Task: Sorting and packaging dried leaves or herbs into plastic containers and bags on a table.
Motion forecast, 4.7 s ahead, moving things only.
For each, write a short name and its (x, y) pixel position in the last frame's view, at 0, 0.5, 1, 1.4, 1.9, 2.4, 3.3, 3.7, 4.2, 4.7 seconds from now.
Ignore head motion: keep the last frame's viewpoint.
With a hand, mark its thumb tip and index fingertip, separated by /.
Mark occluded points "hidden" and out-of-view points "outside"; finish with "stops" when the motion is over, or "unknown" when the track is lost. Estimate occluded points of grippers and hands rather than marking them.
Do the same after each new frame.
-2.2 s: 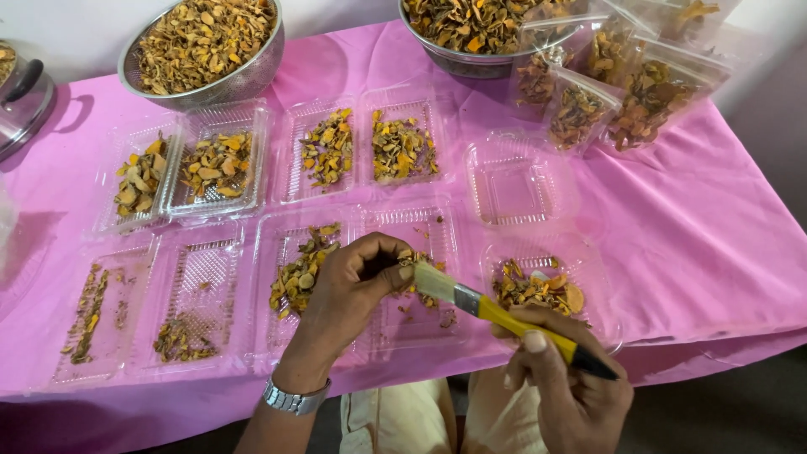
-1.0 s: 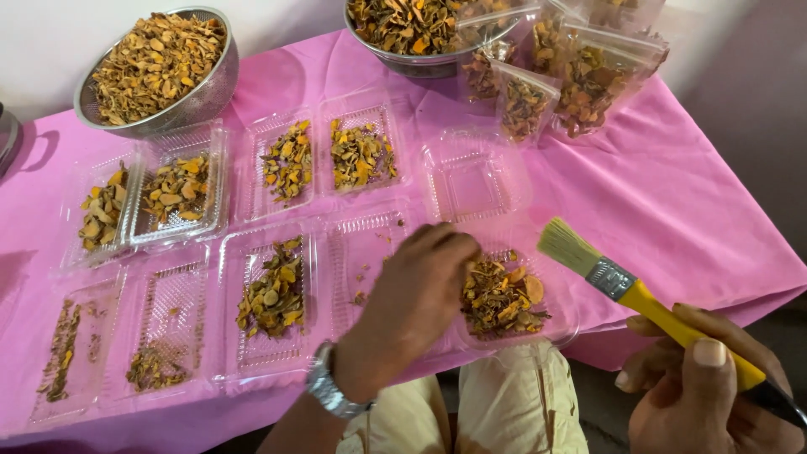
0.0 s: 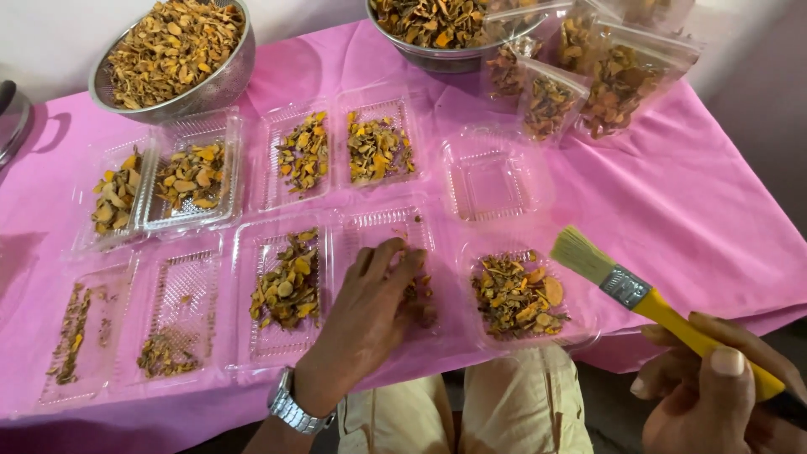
yellow-handled paintbrush: (668, 318) (666, 324) (673, 325) (662, 325) (665, 328) (661, 327) (657, 326) (648, 320) (635, 317) (509, 335)
left hand: (397, 311)/(423, 258) (418, 308)/(429, 292) (390, 303)/(395, 294) (368, 321)/(390, 294) (354, 312)/(388, 288) (397, 323)/(412, 281) (400, 313)/(422, 303) (397, 332)/(424, 303) (407, 308)/(413, 296) (396, 278)/(399, 274)
right hand: (731, 340)/(699, 319) (724, 345)/(695, 321) (734, 346)/(701, 324) (721, 344)/(690, 322) (724, 348)/(695, 324) (721, 348)/(691, 324) (713, 346)/(688, 322) (704, 338)/(677, 316) (686, 333)/(662, 312) (530, 360)/(522, 331)

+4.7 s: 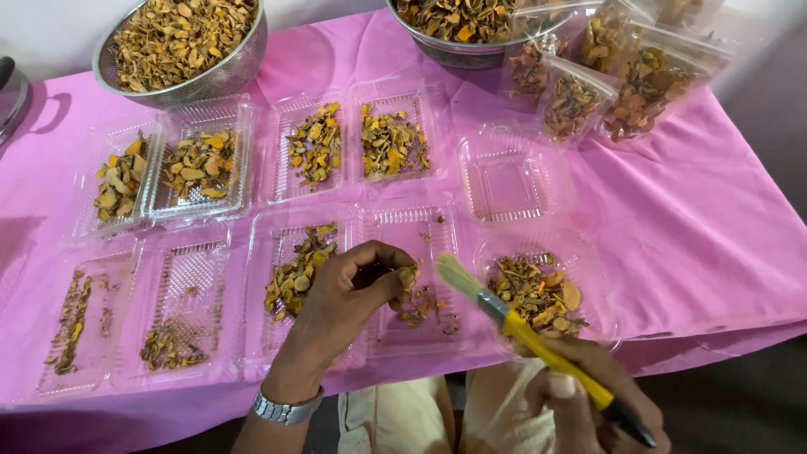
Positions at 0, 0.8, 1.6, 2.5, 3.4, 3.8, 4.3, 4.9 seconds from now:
yellow-handled paintbrush: (535, 343) (635, 328) (736, 350) (665, 341) stops
pinch of dried herb pieces: (412, 270) (474, 268) hidden hidden hidden hidden hidden hidden
left hand: (414, 279)/(417, 275) (479, 277)/(480, 272) (521, 268)/(531, 267) (387, 327)/(416, 307) (414, 313)/(424, 308) (383, 333)/(430, 303) (413, 316)/(426, 314) (401, 332)/(429, 310)
right hand: (558, 370)/(546, 339) (671, 348)/(653, 322) (795, 376)/(749, 345) (722, 368)/(695, 335) (729, 362)/(696, 332) (728, 362)/(696, 332) (730, 362)/(698, 335) (727, 366)/(699, 340)

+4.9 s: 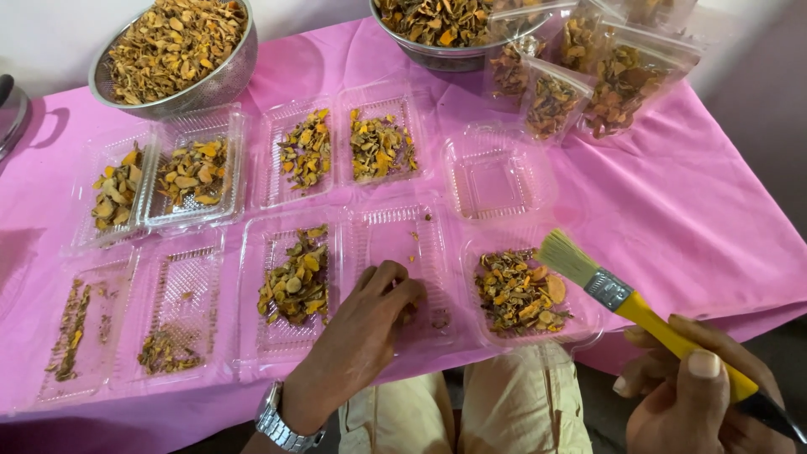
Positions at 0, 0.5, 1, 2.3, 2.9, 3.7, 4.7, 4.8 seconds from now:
yellow-handled paintbrush: (656, 325) (655, 330) (637, 341) (563, 321) (686, 326) (672, 318) (651, 318) (654, 322)
pinch of dried herb pieces: hidden hidden hidden (421, 268) (510, 266) hidden hidden hidden
left hand: (396, 328)/(422, 305) (383, 327)/(420, 311) (406, 308)/(413, 301) (422, 276)/(420, 272) (504, 266)/(508, 271) (394, 299)/(395, 287) (370, 303)/(394, 295) (375, 294)/(393, 294)
right hand: (707, 346)/(682, 323) (705, 350)/(678, 323) (681, 362)/(658, 332) (591, 335)/(568, 318) (733, 347)/(704, 320) (723, 338)/(695, 314) (699, 334)/(674, 313) (703, 337)/(677, 317)

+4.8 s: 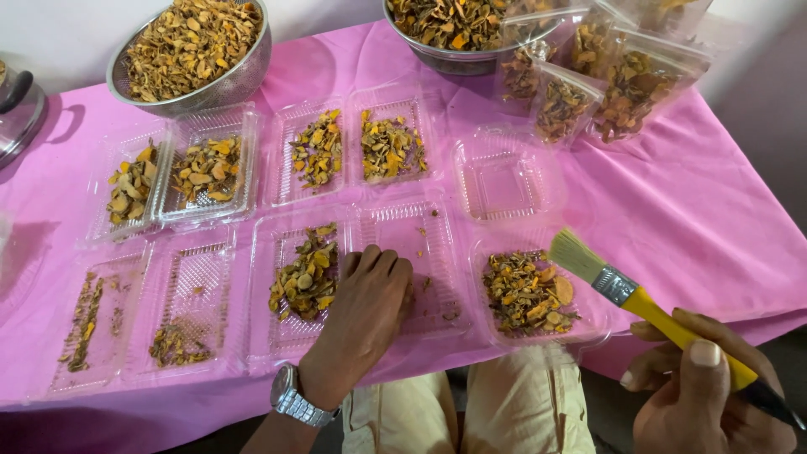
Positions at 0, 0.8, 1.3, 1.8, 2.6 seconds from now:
yellow-handled paintbrush: (662, 322) (671, 325) (674, 329) (720, 354) (470, 319)
left hand: (383, 292)/(400, 293) (409, 288)/(425, 283) (405, 283)/(423, 283) (500, 273)/(497, 270) (262, 419)/(281, 438)
right hand: (711, 336)/(685, 318) (722, 337)/(692, 318) (725, 344)/(693, 322) (783, 378)/(740, 346) (477, 350)/(475, 323)

